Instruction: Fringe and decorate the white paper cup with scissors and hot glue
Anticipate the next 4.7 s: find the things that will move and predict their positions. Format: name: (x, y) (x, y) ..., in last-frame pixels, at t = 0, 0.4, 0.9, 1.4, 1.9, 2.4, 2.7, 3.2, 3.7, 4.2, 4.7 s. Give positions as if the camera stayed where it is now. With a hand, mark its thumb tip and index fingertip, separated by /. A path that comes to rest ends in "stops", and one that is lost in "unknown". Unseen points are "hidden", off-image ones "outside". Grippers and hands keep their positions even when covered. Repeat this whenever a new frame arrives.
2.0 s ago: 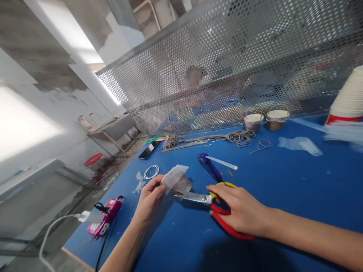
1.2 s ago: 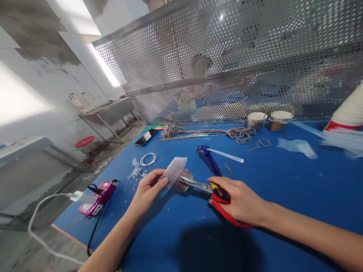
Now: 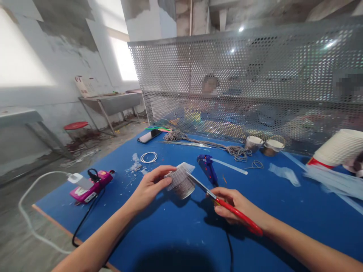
red and yellow scissors: (219, 201) (217, 207) (217, 209) (216, 207) (217, 208) (219, 208) (221, 207) stops
left hand: (173, 179)/(176, 172) (172, 183)/(176, 172) (174, 182)/(179, 176) (175, 183)/(180, 176) (175, 183)/(181, 176) (175, 183)/(182, 178) (174, 182)/(182, 178) (175, 183)/(183, 179) (176, 185)/(184, 180) (176, 186)/(184, 181) (177, 188)/(185, 185)
right hand: (212, 210)/(207, 203) (207, 223)/(204, 206) (207, 226)/(206, 209) (207, 227)/(202, 209) (208, 225)/(207, 213) (209, 222)/(218, 218) (210, 221)/(218, 219) (211, 224)/(214, 217) (212, 225)/(219, 220) (212, 226)/(222, 223) (213, 226)/(229, 222)

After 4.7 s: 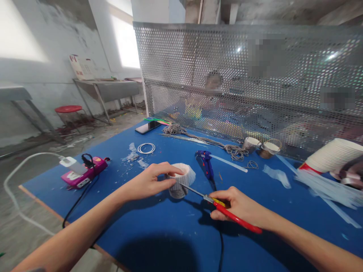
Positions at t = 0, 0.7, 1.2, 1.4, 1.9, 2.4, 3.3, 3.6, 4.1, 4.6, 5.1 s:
paper cup wrapped in twine and white ribbon: (180, 181) (180, 183) (178, 185) stops
left hand: (174, 180)/(182, 178) (178, 183)/(187, 180) (174, 187)/(186, 189) (173, 186)/(186, 190) (175, 189)/(187, 193) (174, 190)/(189, 197) (174, 191)/(190, 198) (174, 191)/(190, 200) (174, 192)/(190, 201) (173, 193)/(189, 203) (177, 193)/(190, 203)
right hand: (207, 219)/(222, 216) (212, 219)/(213, 211) (214, 223)/(223, 215) (214, 223)/(224, 216) (215, 226)/(220, 215) (218, 225)/(233, 214) (215, 228)/(220, 213) (215, 228)/(230, 213) (216, 229)/(227, 213) (211, 228)/(225, 215) (209, 226)/(221, 213)

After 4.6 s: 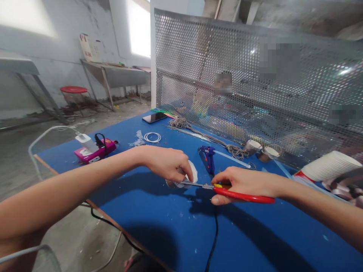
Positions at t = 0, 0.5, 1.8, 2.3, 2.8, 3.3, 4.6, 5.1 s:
red and yellow scissors: (220, 190) (219, 188) (214, 189) (216, 198) (196, 156) (197, 181) (207, 185) (206, 185)
paper cup wrapped in twine and white ribbon: (182, 173) (184, 174) (183, 175) (180, 156) (185, 157) (176, 154) (171, 165) (172, 164)
left hand: (179, 178)/(192, 188) (182, 178)/(193, 189) (182, 179)/(194, 190) (182, 152)/(186, 153) (182, 154)/(185, 153) (171, 149)/(171, 151) (153, 169)/(162, 162) (163, 171)/(165, 170)
right hand: (212, 209)/(224, 202) (211, 207)/(220, 200) (204, 204)/(224, 202) (209, 213)/(210, 201) (191, 160)/(193, 149) (196, 188)/(190, 173) (200, 192)/(197, 179) (201, 192)/(197, 180)

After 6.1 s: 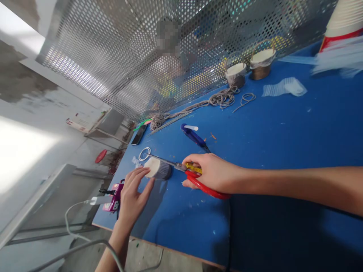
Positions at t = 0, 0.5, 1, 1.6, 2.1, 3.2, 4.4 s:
red and yellow scissors: (191, 171) (189, 172) (191, 176) (192, 186) (191, 186) (188, 187) (194, 181)
paper cup wrapped in twine and white ribbon: (158, 169) (146, 169) (134, 174) (140, 177) (146, 175) (148, 175) (154, 175)
left hand: (152, 179)/(151, 172) (145, 179)/(145, 178) (129, 187)/(129, 186) (135, 189)/(128, 180) (138, 187)/(134, 178) (143, 190)/(137, 181) (150, 190)/(146, 175)
right hand: (184, 185)/(183, 171) (185, 194)/(177, 165) (184, 194)/(179, 170) (186, 209)/(185, 191) (182, 206)/(184, 192) (181, 209)/(182, 192) (186, 202)/(190, 186)

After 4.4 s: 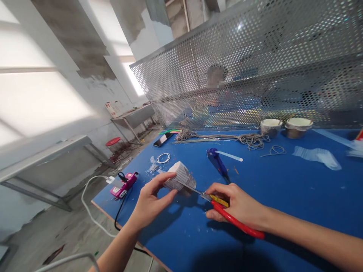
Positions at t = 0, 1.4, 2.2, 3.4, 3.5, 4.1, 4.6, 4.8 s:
red and yellow scissors: (215, 201) (222, 205) (225, 206) (227, 206) (227, 205) stops
paper cup wrapped in twine and white ribbon: (181, 179) (182, 189) (182, 199) (183, 201) stops
left hand: (174, 190)/(175, 176) (175, 198)/(183, 186) (176, 209)/(194, 203) (175, 212)/(195, 210) (176, 213)/(195, 211) (177, 213)/(197, 211) (175, 215)/(199, 217) (175, 216)/(200, 218)
right hand: (205, 217)/(209, 205) (212, 225)/(219, 211) (221, 229)/(225, 214) (225, 229)/(230, 217) (226, 230)/(231, 217) (225, 231)/(230, 215) (229, 237)/(238, 217) (228, 238)/(237, 218)

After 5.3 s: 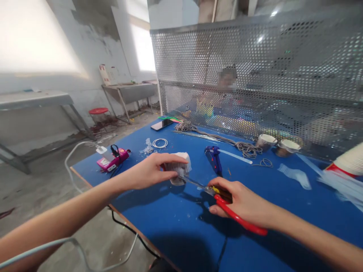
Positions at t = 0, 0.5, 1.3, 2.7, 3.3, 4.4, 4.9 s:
red and yellow scissors: (218, 196) (202, 183) stops
paper cup wrapped in twine and white ribbon: (179, 168) (175, 157) (177, 161) (178, 162) (179, 163) (181, 167) (181, 167)
left hand: (177, 174)/(187, 165) (171, 161)/(169, 148) (172, 165)/(168, 153) (173, 166)/(169, 154) (174, 166)/(169, 153) (178, 170)/(174, 159) (177, 170)/(173, 159)
right hand: (209, 211)/(208, 195) (195, 189)/(197, 174) (189, 185)/(195, 170) (191, 185)/(198, 170) (193, 184)/(199, 170) (193, 185)/(197, 171) (193, 186)/(197, 173)

